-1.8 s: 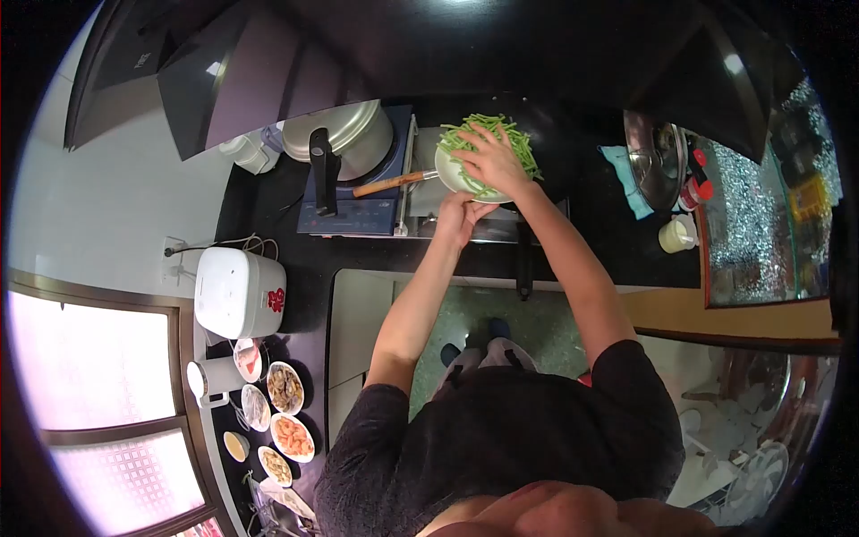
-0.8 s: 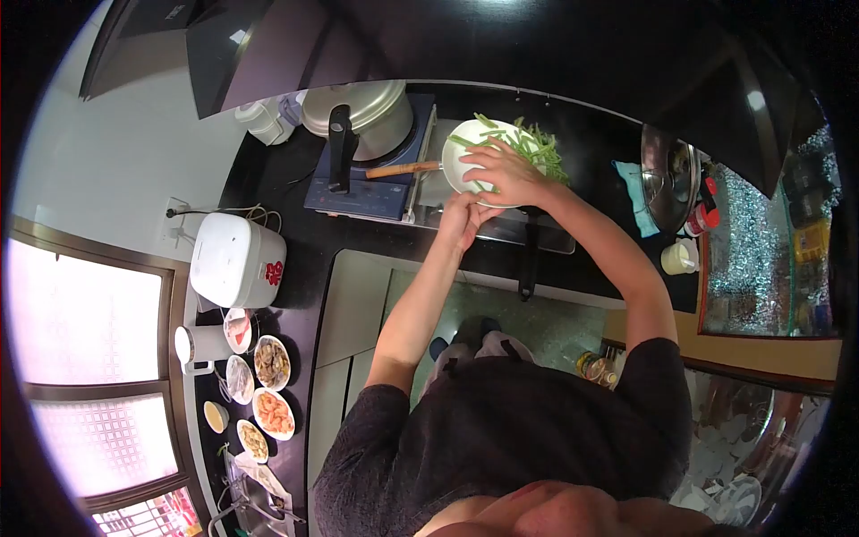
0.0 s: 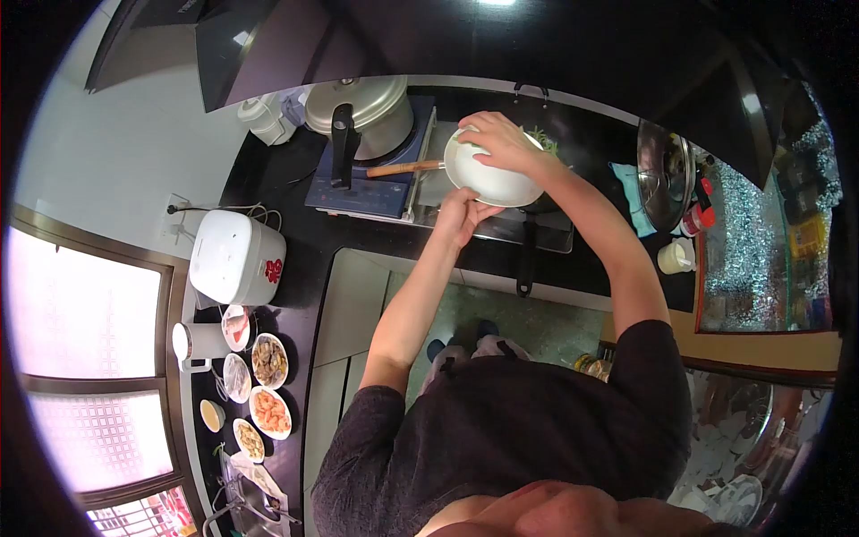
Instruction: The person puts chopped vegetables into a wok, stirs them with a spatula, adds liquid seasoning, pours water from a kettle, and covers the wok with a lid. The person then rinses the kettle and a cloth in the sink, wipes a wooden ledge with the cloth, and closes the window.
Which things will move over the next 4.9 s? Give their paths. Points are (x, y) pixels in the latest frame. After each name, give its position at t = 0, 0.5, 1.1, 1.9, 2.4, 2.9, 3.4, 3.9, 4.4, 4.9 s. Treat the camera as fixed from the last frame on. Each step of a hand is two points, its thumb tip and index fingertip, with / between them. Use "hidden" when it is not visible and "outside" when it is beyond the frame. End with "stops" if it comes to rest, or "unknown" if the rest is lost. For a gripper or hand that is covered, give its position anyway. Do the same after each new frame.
white round plate: (493, 165) (486, 166) (448, 204) (300, 326) (294, 318) stops
chopped green beans: (544, 145) (544, 145) (544, 145) (544, 145) (437, 173) (488, 174) (483, 172) (502, 182) (522, 167) (517, 176)
metal spatula with wooden handle: (420, 165) (420, 165) (420, 165) (420, 171) (452, 181) (529, 162) (529, 176) (564, 184) (565, 157) (536, 166)
left hand: (477, 190)/(487, 181) (468, 195)/(478, 184) (424, 241)/(432, 223) (313, 351)/(308, 340) (307, 339)/(305, 328) (307, 330)/(310, 323) stops
right hand: (482, 149)/(469, 139) (525, 134)/(522, 127) (533, 138)/(531, 136) (394, 172)/(397, 168) (457, 208)/(472, 183) (550, 178)/(547, 159) (568, 194)/(563, 175) (585, 193)/(586, 188) (578, 169)/(574, 169) (554, 176)/(548, 160)

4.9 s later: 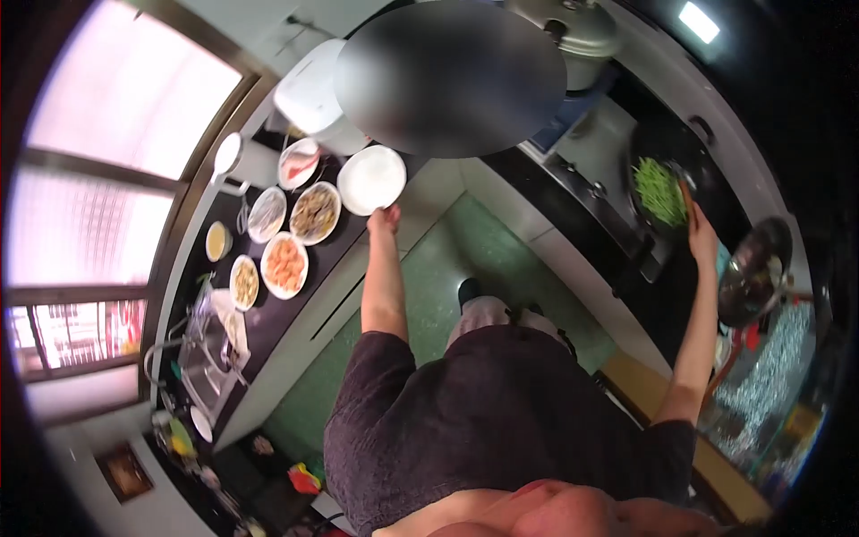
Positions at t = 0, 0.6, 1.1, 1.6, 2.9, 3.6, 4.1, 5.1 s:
metal spatula with wooden handle: (687, 199) (672, 219) (724, 239) (706, 258) (414, 155) (421, 142) stops
left hand: (378, 205)/(384, 202) (379, 211)/(386, 212) (408, 272)/(414, 268) (420, 347)/(427, 341) (388, 332)/(393, 333) (439, 249)/(442, 251) (570, 305)/(569, 305) (719, 371)/(723, 367)
right hand: (692, 217)/(694, 200) (698, 270)/(695, 244) (724, 284)/(729, 269) (701, 290)/(705, 274) (447, 141)/(443, 137) (510, 301)/(503, 291) (747, 359)/(744, 364) (802, 322)/(801, 324)

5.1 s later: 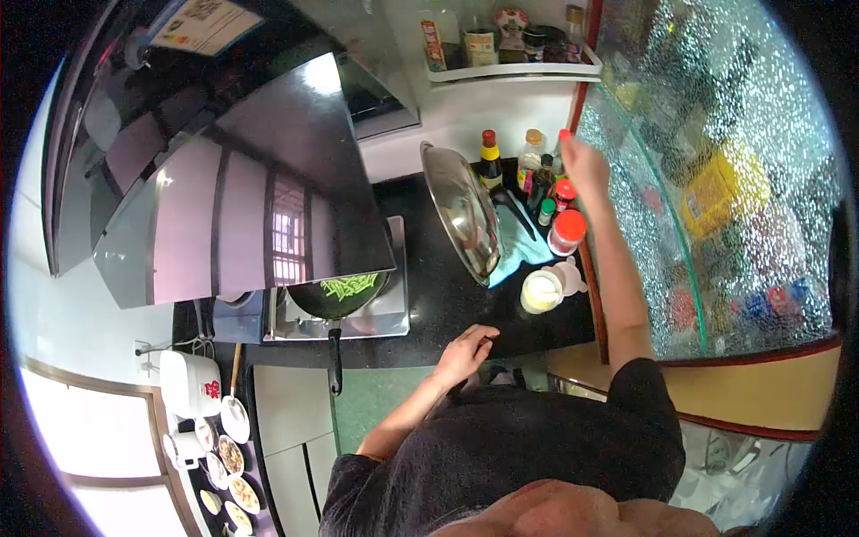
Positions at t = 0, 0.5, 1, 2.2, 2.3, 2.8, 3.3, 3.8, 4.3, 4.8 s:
clear glass seasoning bottle: (447, 36) (447, 36) (492, 9) (383, 366) (375, 369) (318, 300) (302, 284) (292, 277) (327, 295) (416, 306)
small red bottle cap: hidden hidden hidden (359, 345) (353, 340) (379, 306) (421, 297) (435, 289) (376, 285) (433, 276)

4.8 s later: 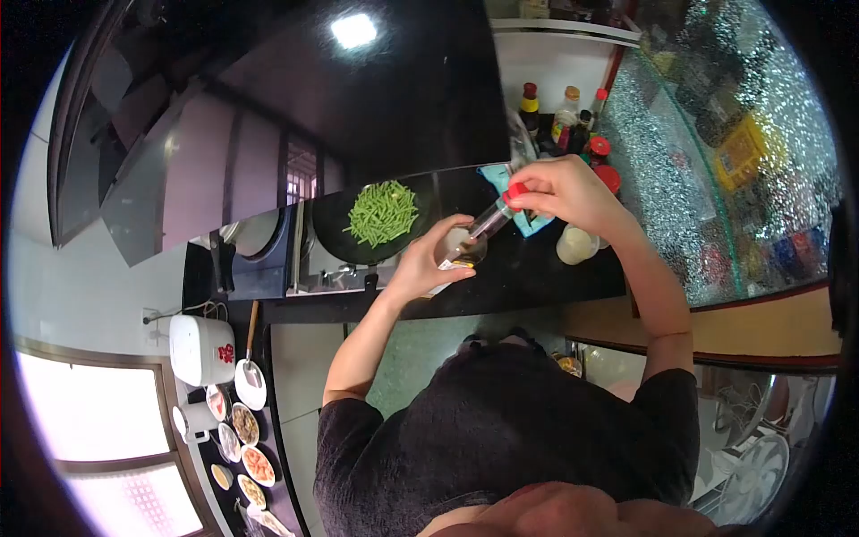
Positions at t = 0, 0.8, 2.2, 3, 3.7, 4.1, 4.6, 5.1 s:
clear glass seasoning bottle: (470, 242) (576, 195) outside hidden hidden hidden hidden hidden
small red bottle cap: (515, 193) (651, 122) hidden hidden hidden hidden hidden hidden
white electric kettle: (193, 420) (193, 420) (193, 420) (193, 420) (197, 418) (191, 418) (164, 427) (218, 353)
left hand: (472, 275)/(470, 222) (605, 216)/(600, 159) (451, 292)/(443, 273) (252, 440)/(248, 435) (192, 436)/(189, 439) (190, 432)/(190, 431) (148, 436)/(149, 435) (184, 360)/(185, 357)
right hand: (520, 203)/(518, 196) (653, 127)/(644, 125) outside (469, 325)/(438, 325) (224, 391)/(227, 386) (224, 386)/(228, 381) (285, 346)/(293, 340) (580, 154)/(586, 143)

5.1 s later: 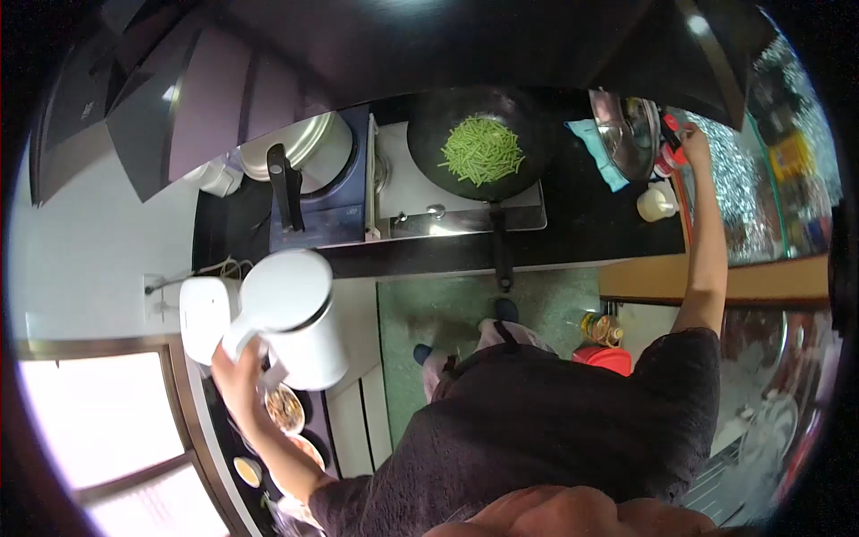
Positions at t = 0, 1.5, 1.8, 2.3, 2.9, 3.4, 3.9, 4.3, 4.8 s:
white electric kettle: (298, 320) (415, 207) (413, 207) (413, 208) (409, 206) (415, 218) (427, 255) (423, 277) (406, 319)
domed steel and glass wok lid: (624, 134) (631, 150) (637, 144) (633, 141) (611, 140) (531, 134) (484, 140) (478, 141) (478, 155)
left hand: (250, 338)/(247, 332) (434, 164)/(411, 164) (434, 161)/(412, 164) (435, 163)/(415, 166) (431, 160)/(413, 167) (418, 177)/(399, 182) (400, 272)/(396, 270) (402, 307)/(399, 303) (397, 367)/(396, 368)
right hand: (681, 129)/(684, 121) (653, 125)/(655, 118) (655, 120)/(658, 113) (662, 106)/(666, 94) (645, 96)/(646, 84) (560, 73)/(560, 58) (510, 104)/(497, 86) (506, 113)/(493, 91) (463, 182)/(445, 167)

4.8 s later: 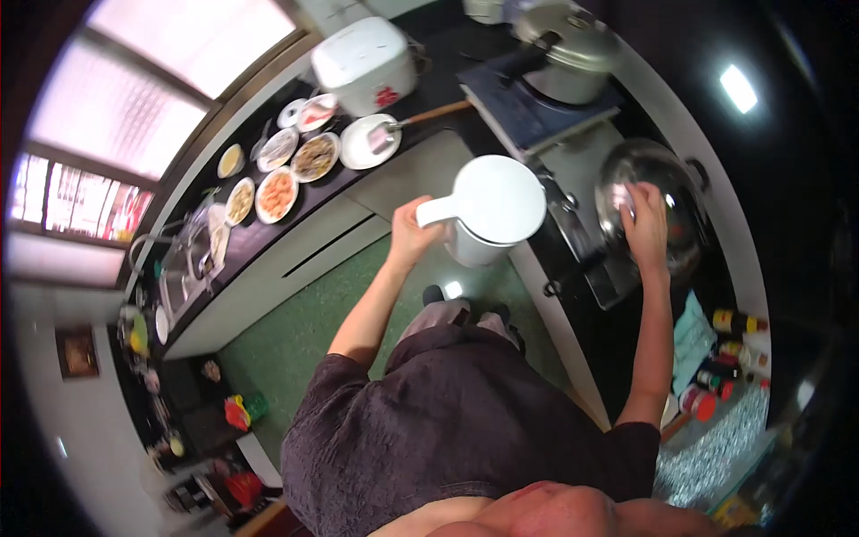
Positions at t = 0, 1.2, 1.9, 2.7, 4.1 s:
white electric kettle: (491, 209) (168, 293) (152, 293) (154, 282) (158, 244)
left hand: (443, 222)/(442, 221) (163, 318)/(169, 313) (148, 317)/(152, 308) (148, 289)/(154, 285) (141, 255)/(148, 254)
right hand: (626, 206)/(631, 185) (142, 296)/(135, 287) (184, 246)/(180, 237) (143, 278)/(145, 277) (142, 253)/(146, 253)

